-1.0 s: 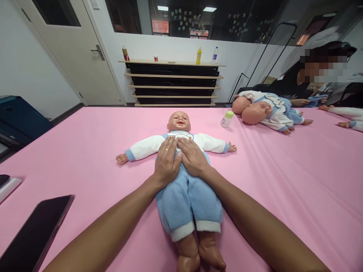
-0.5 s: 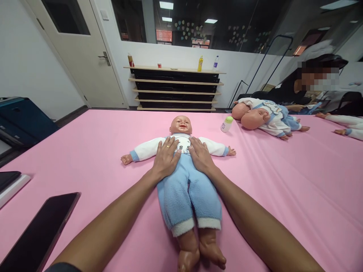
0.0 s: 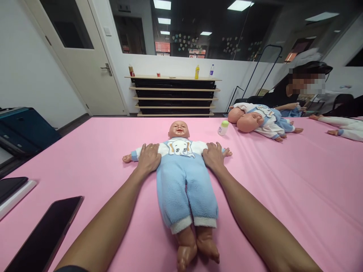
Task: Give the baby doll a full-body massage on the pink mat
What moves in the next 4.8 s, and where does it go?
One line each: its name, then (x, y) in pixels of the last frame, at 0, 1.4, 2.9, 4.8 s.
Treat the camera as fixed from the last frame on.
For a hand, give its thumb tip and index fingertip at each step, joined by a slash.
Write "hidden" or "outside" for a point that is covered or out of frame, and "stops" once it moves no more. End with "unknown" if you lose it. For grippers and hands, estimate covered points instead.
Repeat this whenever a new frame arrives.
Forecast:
left hand: (159, 154)/(160, 145) (155, 145)/(146, 132) (149, 143)/(140, 135) (167, 145)/(174, 139)
right hand: (207, 149)/(206, 146) (207, 142)/(216, 134) (212, 143)/(220, 136) (184, 152)/(181, 146)

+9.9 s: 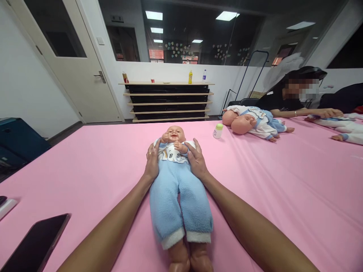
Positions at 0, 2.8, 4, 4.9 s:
left hand: (155, 149)/(161, 141) (155, 150)/(163, 143) (152, 150)/(154, 140) (147, 150)/(139, 144)
right hand: (189, 152)/(187, 143) (185, 154)/(181, 146) (191, 151)/(190, 141) (201, 148)/(208, 138)

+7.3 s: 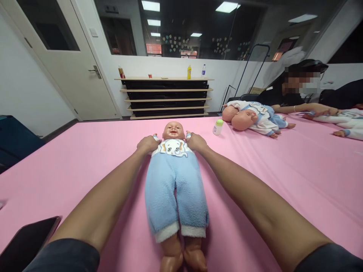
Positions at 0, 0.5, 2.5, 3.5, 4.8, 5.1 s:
right hand: (184, 139)/(188, 134) (208, 144)/(212, 141) (187, 134)/(189, 134) (208, 173)/(212, 171) (188, 133)/(189, 133) unknown

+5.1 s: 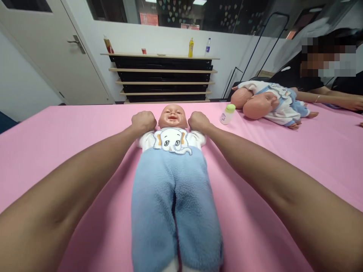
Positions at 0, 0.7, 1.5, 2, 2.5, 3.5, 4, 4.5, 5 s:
baby doll in blue and white elephant romper: (173, 168) (172, 171) (173, 181) (176, 172) (172, 170) (173, 175) (173, 175) (173, 170) (173, 169)
left hand: (153, 122)/(149, 121) (127, 178)/(122, 173) (112, 152)/(108, 154) unknown

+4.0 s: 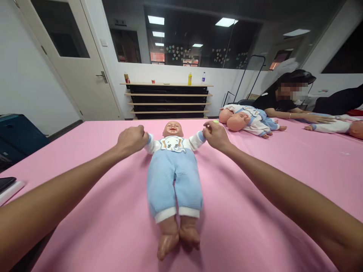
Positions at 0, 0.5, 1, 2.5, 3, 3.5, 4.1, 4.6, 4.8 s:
left hand: (146, 133)/(142, 136) (161, 134)/(158, 134) (160, 133)/(157, 134) (145, 138)/(142, 140) (160, 136)/(156, 134) (159, 133)/(156, 134) (145, 151)/(141, 151) (145, 162)/(141, 161) (144, 150)/(140, 150)
right hand: (206, 130)/(205, 126) (191, 133)/(191, 134) unknown

